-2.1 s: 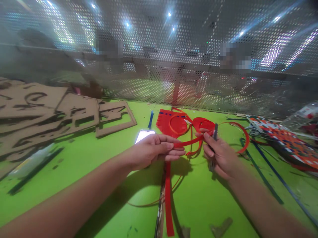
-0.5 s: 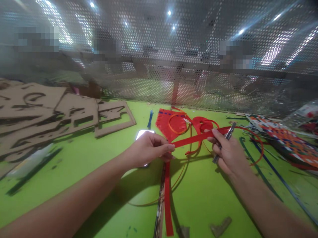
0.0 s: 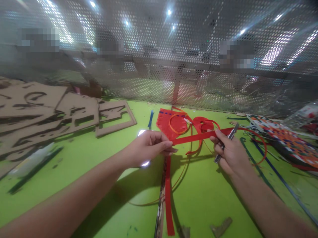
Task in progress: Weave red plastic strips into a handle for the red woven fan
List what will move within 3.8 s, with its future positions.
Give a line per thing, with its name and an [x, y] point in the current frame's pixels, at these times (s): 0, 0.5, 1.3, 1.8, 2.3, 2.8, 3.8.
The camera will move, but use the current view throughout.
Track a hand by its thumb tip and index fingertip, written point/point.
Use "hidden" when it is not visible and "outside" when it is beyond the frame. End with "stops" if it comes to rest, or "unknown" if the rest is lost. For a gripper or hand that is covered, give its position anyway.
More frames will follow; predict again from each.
long red plastic strip: [194, 138] [195, 137] [195, 133] [196, 133] [200, 138] stops
metal craft knife: [227, 142] [227, 141] [230, 139] [236, 138] [245, 135] [244, 136] [247, 138]
left hand: [176, 144]/[173, 150] [175, 145]/[176, 145] [171, 143]/[169, 148] [171, 146]/[169, 150] [169, 151]/[171, 151] [173, 153]/[170, 154] [170, 151]/[166, 155]
right hand: [212, 129]/[216, 134] [213, 129]/[216, 133] [215, 128]/[221, 132] [218, 128]/[222, 131] [224, 128]/[226, 131] [226, 125]/[229, 131] [229, 124]/[236, 127]

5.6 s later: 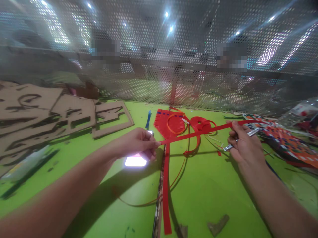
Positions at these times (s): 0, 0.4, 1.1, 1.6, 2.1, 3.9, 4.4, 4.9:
long red plastic strip: [199, 133] [223, 122] [200, 150] [143, 187] [141, 192] [207, 146] [192, 140] [192, 139]
metal craft knife: [242, 139] [245, 141] [228, 146] [209, 153] [203, 141] [207, 152] [206, 147] [206, 147]
left hand: [161, 146]/[155, 153] [160, 136]/[148, 147] [196, 144]/[189, 139] [190, 141]/[192, 147] [188, 142]/[193, 142] [199, 138]/[190, 155] [198, 142]/[190, 156] [197, 141]/[191, 156]
right hand: [229, 120]/[237, 128] [246, 118]/[255, 126] [219, 130]/[216, 134] [193, 144]/[193, 152] [200, 141]/[195, 147] [196, 155]/[192, 146] [198, 146]/[191, 134] [199, 146]/[192, 137]

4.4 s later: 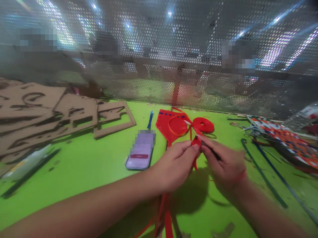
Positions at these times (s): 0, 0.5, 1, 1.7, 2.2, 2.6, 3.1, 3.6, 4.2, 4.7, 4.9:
long red plastic strip: [196, 142] [197, 142] [197, 143] [196, 145] [197, 148] [199, 150] [195, 147] [198, 149] [208, 158] [166, 200] [166, 201]
metal craft knife: [210, 150] [211, 150] [212, 150] [211, 151] [209, 152] [210, 154] [208, 151] [209, 152] [224, 135] [215, 155] [233, 151]
left hand: [202, 145]/[194, 160] [202, 144]/[196, 159] [202, 144]/[196, 163] [198, 145]/[190, 164] [199, 149]/[194, 167] [203, 152]/[197, 172] [198, 149]/[192, 169] [200, 149]/[193, 171] [213, 166]/[205, 191] [184, 135]/[183, 147] [187, 138]/[188, 143]
right hand: [202, 149]/[195, 136] [203, 149]/[196, 139] [206, 149]/[197, 141] [204, 149]/[194, 142] [203, 151]/[193, 144] [204, 153]/[192, 145] [204, 152]/[193, 145] [205, 153]/[193, 145] [222, 138]/[213, 131] [215, 147]/[198, 138] [222, 127]/[218, 131]

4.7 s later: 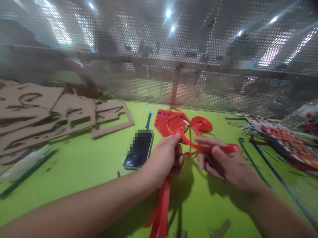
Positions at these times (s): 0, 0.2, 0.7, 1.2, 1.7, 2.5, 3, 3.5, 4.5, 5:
long red plastic strip: [163, 198] [163, 200] [174, 169] [202, 147] [217, 167] [208, 175] [218, 159] [212, 159] [202, 160] [205, 160]
metal craft knife: [211, 153] [229, 150] [220, 141] [218, 148] stops
curved red plastic strip: hidden hidden hidden hidden [177, 177] [194, 181] [190, 162] stops
left hand: [181, 135]/[180, 146] [184, 137]/[185, 142] [178, 128]/[185, 135] [176, 122]/[184, 132] [191, 157]/[192, 158] [191, 175]/[189, 174] [197, 204]/[200, 178] [198, 206]/[200, 181] [200, 205]/[199, 185] [200, 204]/[199, 183]
right hand: [210, 146]/[194, 137] [219, 126]/[215, 130] [206, 144]/[206, 142] [196, 155]/[194, 165] [202, 139]/[201, 151] [190, 163]/[193, 162] [201, 143]/[203, 152] unknown

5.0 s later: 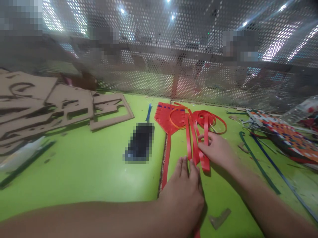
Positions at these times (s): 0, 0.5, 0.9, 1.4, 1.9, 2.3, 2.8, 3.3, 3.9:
long red plastic strip: [206, 153] [204, 155] [202, 155] [201, 157] [201, 151] [195, 145] [197, 145] [200, 158] [204, 175]
right hand: [199, 144]/[198, 140] [196, 144]/[194, 135] [194, 148]/[192, 147] [193, 148]/[188, 136] [190, 147]/[187, 148] [190, 153]/[189, 157] [191, 150]/[185, 139] unknown

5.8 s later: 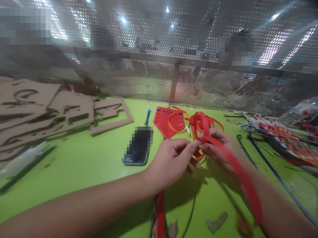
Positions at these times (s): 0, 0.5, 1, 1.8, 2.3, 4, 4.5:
long red plastic strip: [219, 145] [197, 138] [215, 135] [210, 144] [209, 147] [200, 159] [201, 164]
left hand: [203, 143]/[202, 154] [201, 143]/[202, 158] [200, 161]/[197, 156] [194, 168]/[185, 172] [195, 173]/[183, 178] unknown
right hand: [199, 147]/[203, 142] [194, 147]/[190, 144] [224, 121]/[216, 119] [221, 122]/[218, 122] [226, 121]/[224, 122] [221, 125]/[222, 121] [219, 128]/[219, 123]

